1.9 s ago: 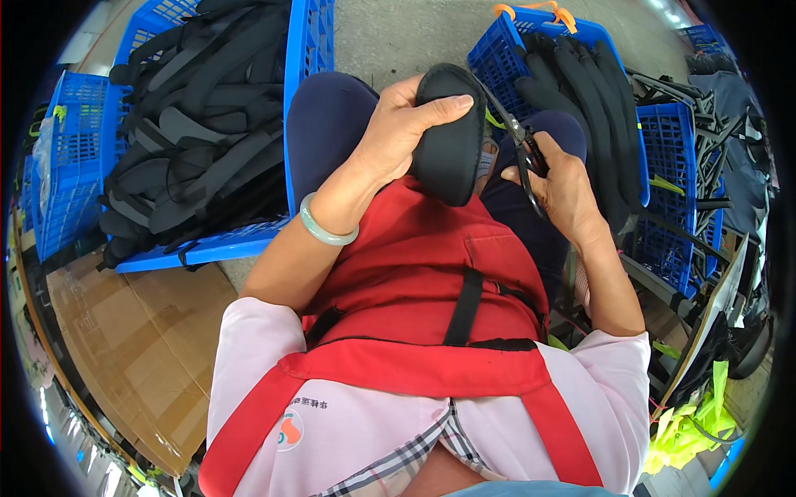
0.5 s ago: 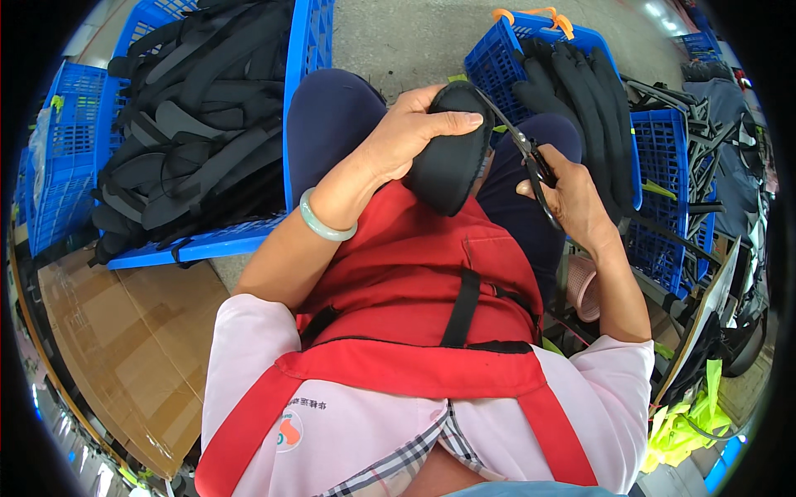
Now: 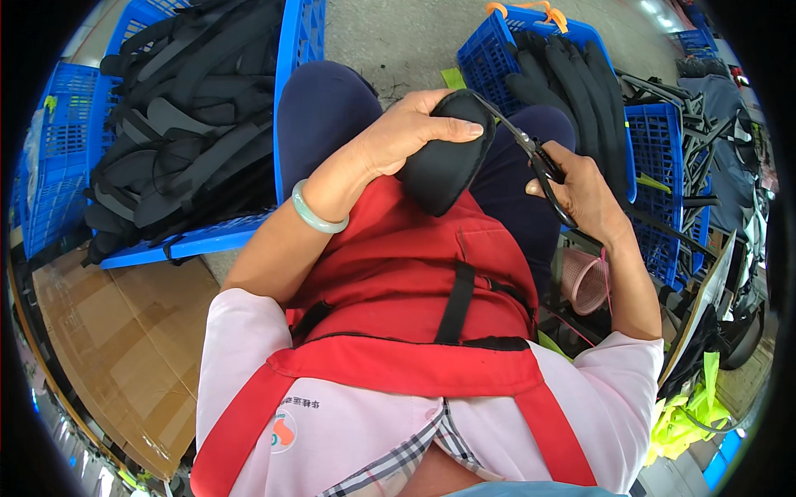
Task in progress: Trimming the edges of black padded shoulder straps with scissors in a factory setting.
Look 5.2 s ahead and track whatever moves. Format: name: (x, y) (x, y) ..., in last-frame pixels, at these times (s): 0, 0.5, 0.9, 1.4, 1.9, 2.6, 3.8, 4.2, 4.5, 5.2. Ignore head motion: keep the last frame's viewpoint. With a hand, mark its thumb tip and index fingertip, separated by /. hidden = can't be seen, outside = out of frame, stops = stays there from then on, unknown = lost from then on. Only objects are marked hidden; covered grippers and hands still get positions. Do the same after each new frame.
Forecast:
black-handled scissors: (529, 145) (534, 154) (536, 163) (545, 171) (552, 169) (547, 166) (481, 120) (485, 119) (467, 124) (466, 119)
black padded shoulder strap: (450, 152) (451, 165) (451, 172) (450, 188) (452, 198) (451, 205) (434, 109) (428, 104) stops
left hand: (477, 129)/(479, 123) (481, 149)/(490, 135) (486, 162)/(494, 148) (489, 185)/(502, 173) (491, 200)/(507, 188) (489, 210)/(506, 199) (435, 80)/(438, 75) (425, 69)/(427, 64) stops
right hand: (523, 189)/(546, 172) (530, 198)/(558, 182) (533, 212)/(547, 185) (546, 218)/(564, 190) (555, 214)/(581, 184) (558, 212)/(587, 170) (455, 159)/(494, 133) (456, 167)/(485, 136) (445, 171)/(475, 141) (450, 163)/(467, 148)

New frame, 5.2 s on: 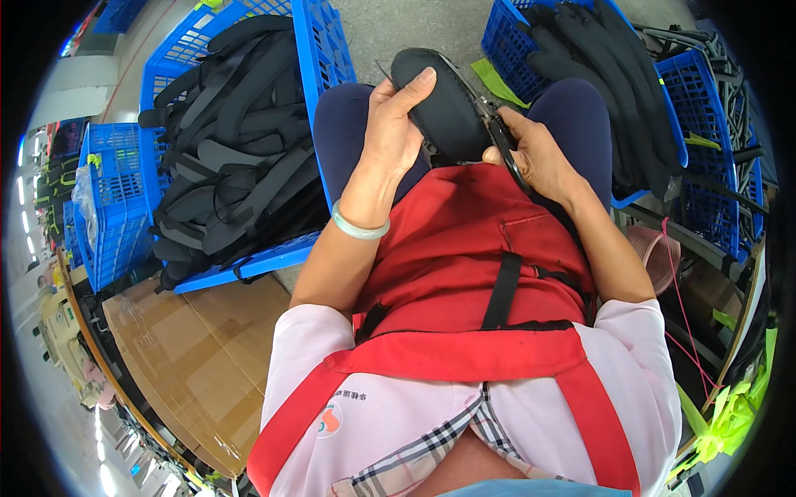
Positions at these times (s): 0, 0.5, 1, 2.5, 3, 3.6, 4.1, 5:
black-handled scissors: (486, 111) (506, 111) (483, 73) (497, 135) (501, 142) (494, 132) stops
black padded shoulder strap: (443, 107) (455, 116) (474, 125) (342, 48) (349, 50) (373, 48) (375, 45) (390, 54)
left hand: (430, 74)/(435, 69) (446, 86)/(449, 80) (448, 67)/(475, 70) (406, 80)/(393, 61) (413, 93)/(402, 72) (434, 110)/(426, 89) (436, 104)/(429, 88) (428, 91)/(424, 76)
right hand: (478, 157)/(497, 138) (492, 151)/(514, 131) (478, 110)/(497, 100) (490, 179)/(507, 163) (490, 190)/(509, 165) (485, 183)/(512, 159) (490, 189)/(514, 149) (484, 177)/(508, 152)

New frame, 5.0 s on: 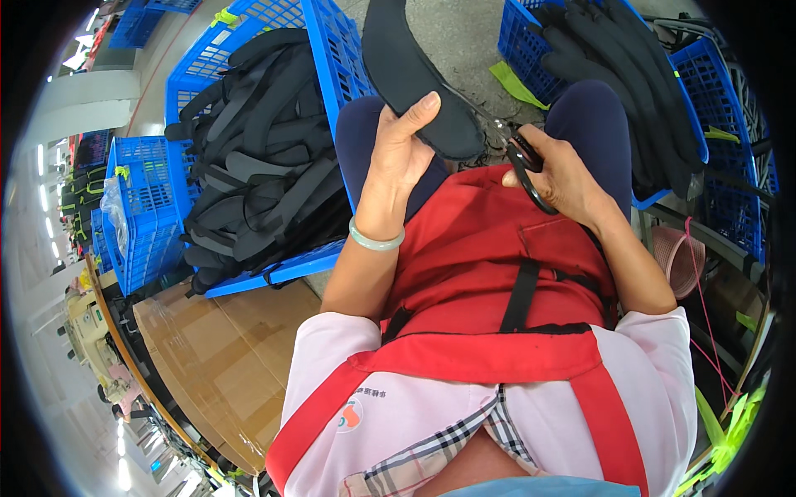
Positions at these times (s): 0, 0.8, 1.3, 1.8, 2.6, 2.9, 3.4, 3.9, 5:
black-handled scissors: (509, 133) (508, 136) (509, 139) (507, 136) (508, 134) (504, 133) (499, 125) stops
black padded shoulder strap: (400, 68) (392, 65) (395, 70) (393, 68) (397, 72) (409, 82) (401, 74) (410, 77) (415, 82)
left hand: (440, 102)/(436, 87) (446, 110)/(441, 95) (434, 105)/(431, 89) (445, 114)/(438, 101) (449, 115)/(443, 99) (442, 106)/(438, 94) (450, 114)/(445, 98) (438, 102)/(432, 89) (441, 107)/(434, 89)
right hand: (500, 184)/(524, 158) (498, 192)/(529, 161) (509, 202)/(526, 152) (502, 202)/(528, 154) (502, 175)/(528, 149) (506, 174)/(522, 147) (505, 156)/(517, 132) (500, 156)/(510, 136) (495, 156)/(508, 134)

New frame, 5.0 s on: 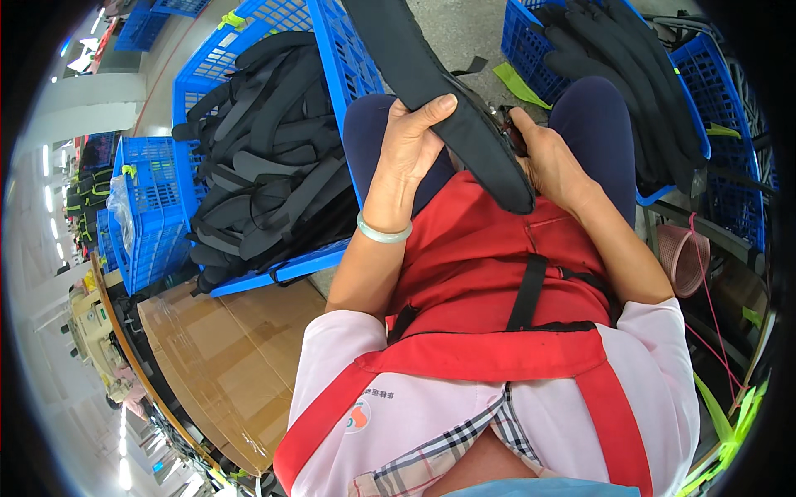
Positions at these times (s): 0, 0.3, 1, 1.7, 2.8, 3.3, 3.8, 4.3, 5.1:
black-handled scissors: (500, 117) (500, 116) (503, 114) (507, 118) (516, 125) (509, 119) (504, 120) (503, 117) (511, 124)
left hand: (448, 102)/(442, 84) (448, 102)/(441, 83) (453, 101)/(448, 85) (447, 98)/(442, 82) (422, 104)/(422, 80) (449, 111)/(440, 92) (451, 111)/(443, 92) (446, 103)/(438, 89) (436, 99)/(427, 85)
right hand: (501, 150)/(514, 129) (500, 159)/(509, 126) (508, 163)/(517, 125) (509, 164)/(520, 127) (520, 152)/(532, 130) (521, 155)/(525, 126) (512, 153)/(520, 130) stops

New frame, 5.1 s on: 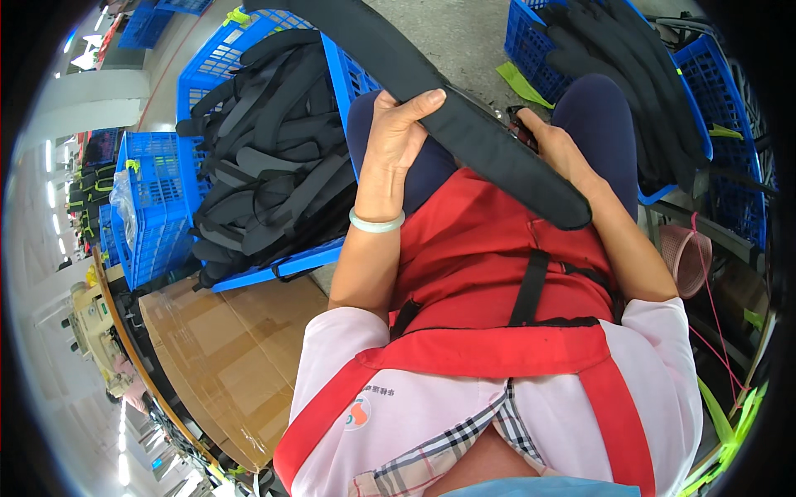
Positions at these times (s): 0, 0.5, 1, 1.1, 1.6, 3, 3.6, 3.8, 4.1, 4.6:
black-handled scissors: (512, 121) (505, 120) (506, 123) (505, 122) (498, 113) (614, 76) (603, 41) (583, 45) (499, 65) (479, 69)
black padded shoulder strap: (420, 82) (416, 82) (419, 82) (421, 82) (430, 85) (623, 77) hidden hidden hidden hidden
black padded shoulder strap: hidden hidden hidden hidden hidden hidden (315, 167) (300, 163) (309, 118) (351, 84)
left hand: (437, 95)/(429, 81) (442, 100)/(432, 84) (448, 101)/(437, 87) (448, 101)/(438, 86) (440, 96)/(434, 82) (462, 109)/(467, 97) (322, 186)/(320, 163) (299, 177)/(297, 158) (307, 132)/(312, 107) (437, 113)/(444, 96)
right hand: (513, 144)/(519, 125) (514, 160)/(520, 129) (516, 159)/(519, 134) (514, 156)/(518, 133) (498, 145)/(504, 136) (615, 92)/(619, 86) (589, 55)/(592, 51) (575, 61)/(580, 59) (491, 79)/(478, 45) (476, 90)/(484, 77)

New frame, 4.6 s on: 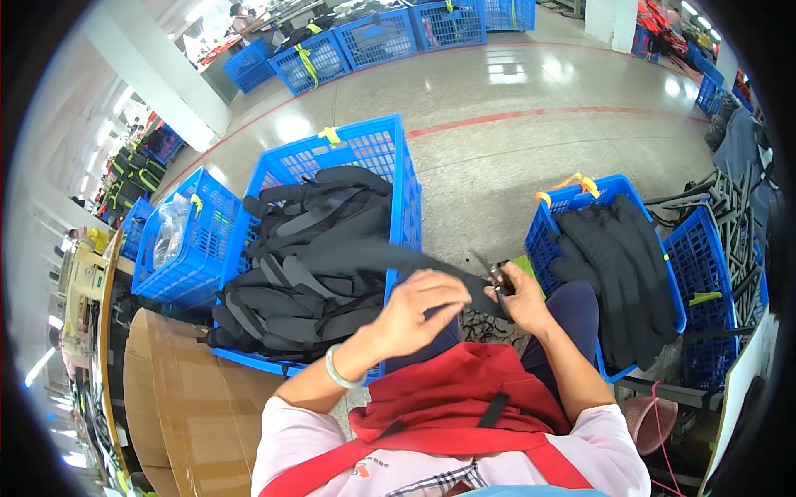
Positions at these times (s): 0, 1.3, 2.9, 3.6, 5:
black-handled scissors: (495, 276) (504, 329) (494, 313) (491, 312) (488, 307)
black padded shoulder strap: (404, 261) (427, 254) (434, 264) (436, 267) (437, 256)
left hand: (457, 311)/(465, 301) (439, 266)/(438, 254) (453, 283)/(448, 272) (454, 283)/(449, 274) (457, 286)/(458, 276)
right hand: (487, 292)/(496, 282) (487, 339)/(501, 331) (481, 341)/(504, 320) (475, 336)/(499, 322) (473, 325)/(494, 319)

